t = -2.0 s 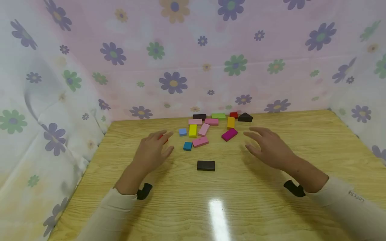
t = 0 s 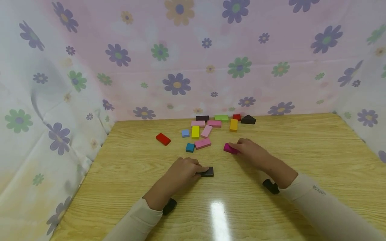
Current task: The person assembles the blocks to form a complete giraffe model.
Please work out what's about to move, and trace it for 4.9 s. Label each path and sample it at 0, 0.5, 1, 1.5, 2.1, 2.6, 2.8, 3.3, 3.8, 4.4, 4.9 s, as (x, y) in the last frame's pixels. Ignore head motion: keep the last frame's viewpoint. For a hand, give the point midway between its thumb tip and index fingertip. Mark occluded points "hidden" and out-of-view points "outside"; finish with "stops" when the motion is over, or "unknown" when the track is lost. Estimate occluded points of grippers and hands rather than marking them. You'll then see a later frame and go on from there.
black rectangular block: (206, 171) (201, 179) (200, 185) (200, 187) stops
magenta rectangular block: (231, 149) (223, 160) (215, 164) (206, 170) (201, 177) stops
left hand: (208, 173) (203, 181) (202, 188) (201, 190) stops
right hand: (237, 151) (230, 161) (221, 166) (212, 171) (207, 176) (208, 175) (209, 175) (208, 176) (207, 174) (209, 152) (205, 149)

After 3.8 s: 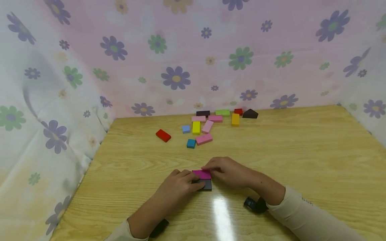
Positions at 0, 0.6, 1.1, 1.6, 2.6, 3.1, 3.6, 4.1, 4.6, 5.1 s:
pink rectangular block: (204, 139) (204, 139) (201, 139) (201, 140) (208, 151) (212, 153) (215, 157) (217, 161) (219, 166) (220, 171)
right hand: (208, 171) (211, 148) (206, 145) (207, 143) (214, 152) (217, 155) (220, 160) (223, 165) (225, 169) (225, 174)

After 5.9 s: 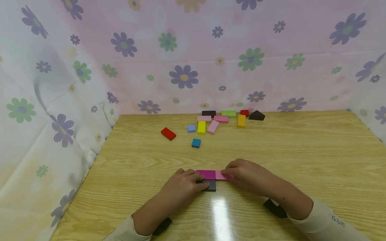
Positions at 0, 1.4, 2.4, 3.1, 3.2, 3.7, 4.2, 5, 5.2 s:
light pink rectangular block: (213, 127) (213, 127) (211, 131) (222, 140) (224, 140) (228, 148) (227, 172) (224, 191) (223, 188)
right hand: (230, 177) (221, 135) (216, 131) (228, 140) (229, 141) (232, 152) (233, 177) (232, 194) (231, 192)

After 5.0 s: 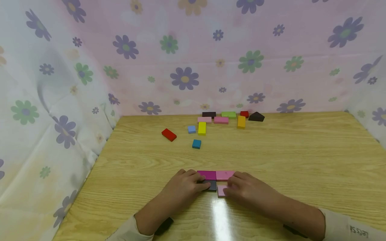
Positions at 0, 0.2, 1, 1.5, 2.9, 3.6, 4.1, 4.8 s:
right hand: (233, 194) (231, 192) (231, 190) (231, 190) (238, 152) (246, 130) (245, 126) (245, 132)

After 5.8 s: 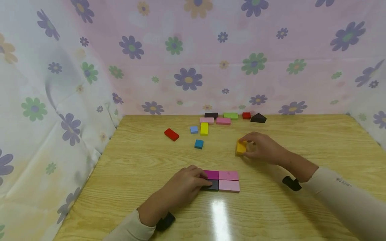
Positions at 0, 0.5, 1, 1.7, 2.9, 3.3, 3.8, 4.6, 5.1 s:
orange rectangular block: (241, 148) (227, 184) (220, 207) (213, 204) (203, 201) stops
right hand: (245, 149) (231, 190) (224, 215) (220, 221) (209, 216) (216, 196) (223, 161) (215, 135) (209, 133)

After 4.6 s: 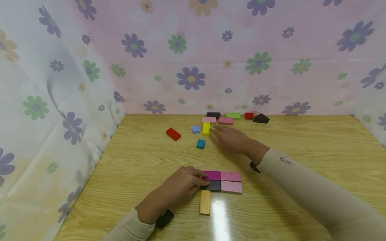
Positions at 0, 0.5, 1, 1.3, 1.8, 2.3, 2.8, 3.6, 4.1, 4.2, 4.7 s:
yellow rectangular block: (206, 129) (206, 129) (206, 130) (212, 133) (227, 142) (240, 159) (234, 200) (234, 209) (237, 208) (238, 207) (240, 204)
right hand: (217, 136) (212, 133) (210, 133) (215, 136) (232, 145) (244, 163) (236, 200) (238, 212) (242, 217) (242, 216) (245, 216)

